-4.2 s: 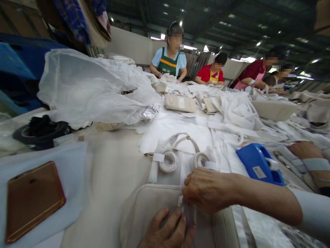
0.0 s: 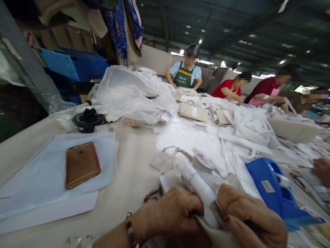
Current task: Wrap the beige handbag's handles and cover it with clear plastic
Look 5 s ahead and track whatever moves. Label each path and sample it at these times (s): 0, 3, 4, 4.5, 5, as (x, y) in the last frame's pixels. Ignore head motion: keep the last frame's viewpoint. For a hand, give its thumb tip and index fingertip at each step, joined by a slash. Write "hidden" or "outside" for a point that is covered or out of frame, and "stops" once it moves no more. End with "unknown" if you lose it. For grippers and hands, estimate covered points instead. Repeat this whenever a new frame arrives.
beige handbag with coiled straps: (202, 210) (200, 194) (202, 197) (201, 197) (203, 199)
clear plastic strip: hidden (201, 182) (204, 194) (198, 194) (203, 196)
left hand: (204, 231)/(204, 227) (180, 187)/(179, 171) (189, 182)/(196, 174) (191, 182)/(197, 174) (195, 182)/(200, 178)
right hand: (224, 210)/(235, 231) (204, 192)/(200, 177) (217, 194)/(211, 181) (203, 189)/(194, 183) (202, 186)/(203, 190)

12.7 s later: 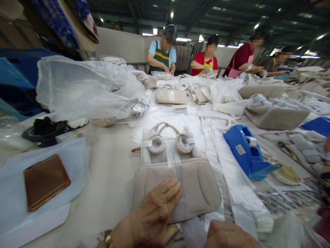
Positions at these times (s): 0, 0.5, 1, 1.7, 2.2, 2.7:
clear plastic strip: hidden hidden (182, 201) (178, 182) (177, 177) (176, 174)
left hand: (180, 231)/(184, 193) (183, 206)/(185, 194) (179, 208)/(187, 199) unknown

